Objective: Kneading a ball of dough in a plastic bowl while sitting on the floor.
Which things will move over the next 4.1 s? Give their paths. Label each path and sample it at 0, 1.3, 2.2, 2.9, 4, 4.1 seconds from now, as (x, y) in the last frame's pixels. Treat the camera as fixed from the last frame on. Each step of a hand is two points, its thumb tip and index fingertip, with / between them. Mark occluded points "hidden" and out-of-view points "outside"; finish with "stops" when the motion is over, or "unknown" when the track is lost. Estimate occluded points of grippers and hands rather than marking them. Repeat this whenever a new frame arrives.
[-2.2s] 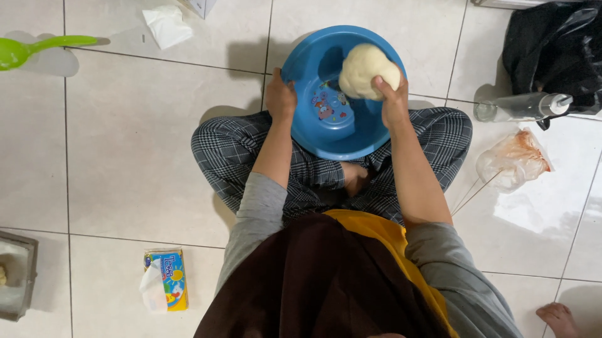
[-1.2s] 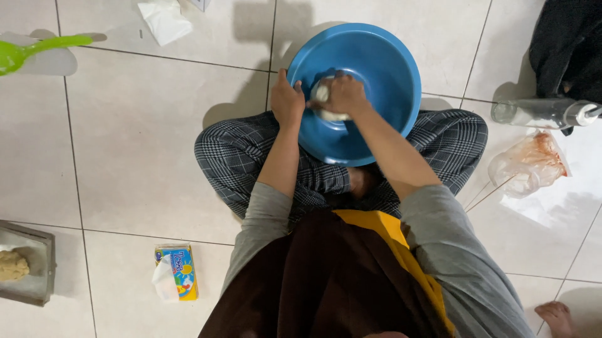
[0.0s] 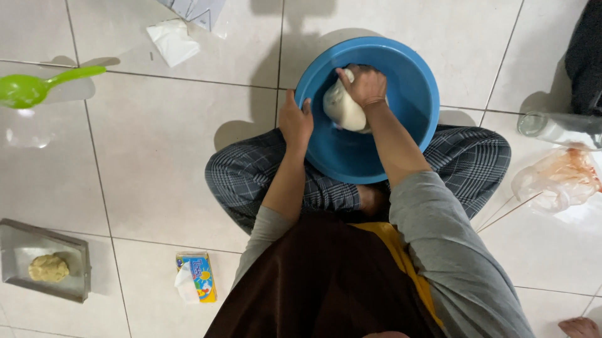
white dough ball: (348, 101) (360, 150) (353, 118) (359, 149) (357, 116) (358, 125)
right hand: (337, 70)/(351, 73) (363, 131)/(364, 134) (356, 69)/(355, 69) (329, 163)/(345, 138) (342, 80)/(351, 82) (341, 98)/(349, 89)

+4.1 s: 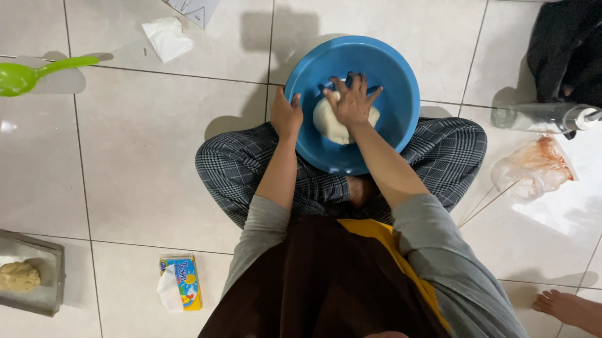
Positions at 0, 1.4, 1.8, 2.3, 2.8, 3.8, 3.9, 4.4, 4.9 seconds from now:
white dough ball: (344, 116) (342, 123) (344, 113) (347, 113) (358, 138) (344, 114) (346, 111) (350, 140) (346, 126)
left hand: (296, 94)/(286, 89) (297, 99)/(290, 99) (298, 99)/(291, 101) (299, 97)/(289, 94) (298, 94)/(286, 88) (297, 95)/(285, 90) (297, 95)/(288, 90) (302, 92)/(287, 85) (304, 89)/(293, 85)
right hand: (327, 90)/(335, 83) (313, 98)/(322, 101) (321, 79)/(323, 88) (317, 86)/(324, 92) (334, 159)/(344, 136) (357, 85)/(355, 86) (354, 57)/(350, 62) (336, 157)/(341, 134) (321, 129)/(327, 111)

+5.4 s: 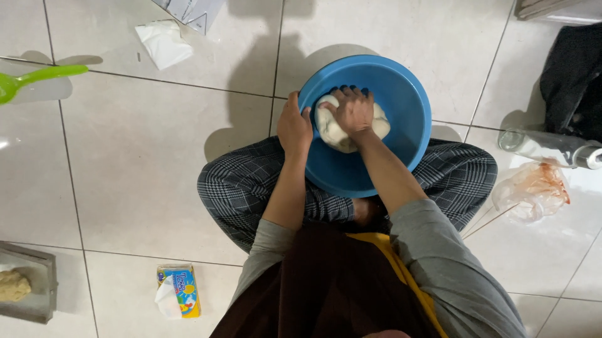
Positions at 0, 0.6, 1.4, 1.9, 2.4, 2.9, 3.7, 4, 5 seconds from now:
white dough ball: (351, 122) (352, 117) (359, 164) (352, 110) (354, 123) (347, 125) (355, 157) (353, 149) (356, 123)
right hand: (319, 104)/(335, 96) (325, 91)/(338, 92) (361, 149)/(360, 150) (338, 144)/(332, 127) (343, 154)/(345, 154) (342, 87)/(353, 92) (322, 168)/(332, 148) (321, 146)/(333, 130) (326, 96)/(338, 94)

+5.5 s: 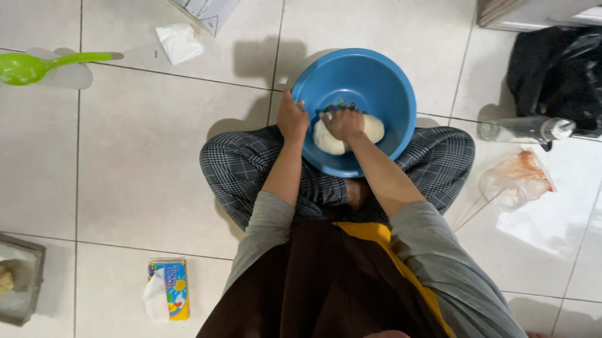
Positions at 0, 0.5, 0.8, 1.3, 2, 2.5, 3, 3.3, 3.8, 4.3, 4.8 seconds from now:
white dough ball: (348, 131) (352, 146) (355, 98) (341, 106) (342, 110) (326, 116) (318, 128) (326, 127) (329, 113) (333, 106) (337, 118)
left hand: (301, 100)/(288, 91) (298, 99)/(282, 86) (295, 97)/(281, 84) (297, 101)/(283, 89) (299, 98)/(288, 88) (298, 91)/(290, 91) (292, 86)/(286, 91) (292, 89)/(289, 92) (298, 99)/(289, 95) stops
right hand: (323, 114)/(333, 120) (343, 131)/(348, 134) (367, 90)/(363, 94) (341, 140)/(325, 124) (378, 90)/(377, 91) (317, 89)/(327, 97) (302, 138)/(308, 130) (304, 126)/(309, 121) (307, 101)/(312, 101) (319, 73)/(324, 82) (323, 98)/(328, 99)

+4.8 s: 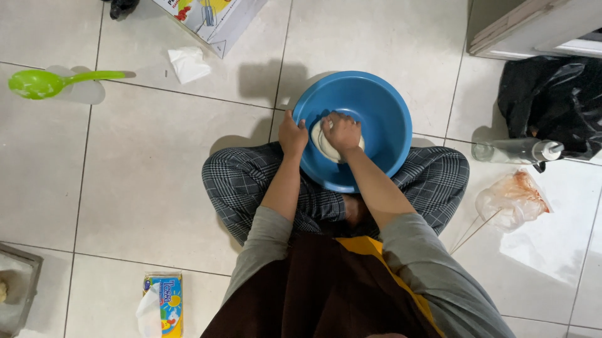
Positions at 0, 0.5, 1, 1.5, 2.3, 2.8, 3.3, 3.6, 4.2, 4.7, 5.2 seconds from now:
white dough ball: (337, 140) (341, 165) (351, 118) (340, 126) (335, 129) (343, 163) (338, 142) (339, 133) (341, 143) (349, 149) (336, 120)
right hand: (324, 121)/(328, 122) (336, 174)/(344, 163) (335, 132)/(339, 118) (336, 139)/(327, 120) (320, 107)/(327, 110) (324, 178)/(336, 153) (314, 139)/(329, 129) (317, 117)/(332, 114) (323, 123)/(336, 131) (356, 127)/(362, 136) (332, 158)/(325, 147)

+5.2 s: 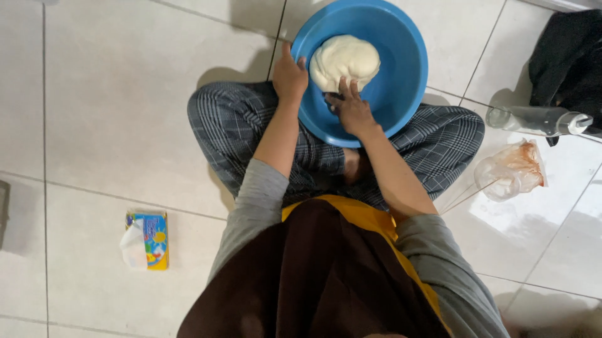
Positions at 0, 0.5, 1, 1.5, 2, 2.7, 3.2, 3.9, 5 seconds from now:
white dough ball: (344, 64) (343, 59) (336, 98) (344, 104) (347, 87) (349, 69) (350, 97) (365, 49) (339, 86)
left hand: (301, 60)/(288, 45) (306, 45)/(290, 43) (303, 39)/(295, 46) (306, 35)/(302, 43) (325, 43)/(303, 37) (308, 52)/(300, 38) (304, 59)/(294, 42) (302, 59)/(295, 44) (302, 60)/(293, 46)
right hand: (334, 109)/(328, 95) (350, 13)/(350, 21) (329, 88)/(344, 86) (313, 116)/(330, 91) (317, 74)/(338, 64) (327, 34)/(340, 39) (331, 76)/(340, 75) (405, 49)/(383, 35) (329, 79)/(338, 81)

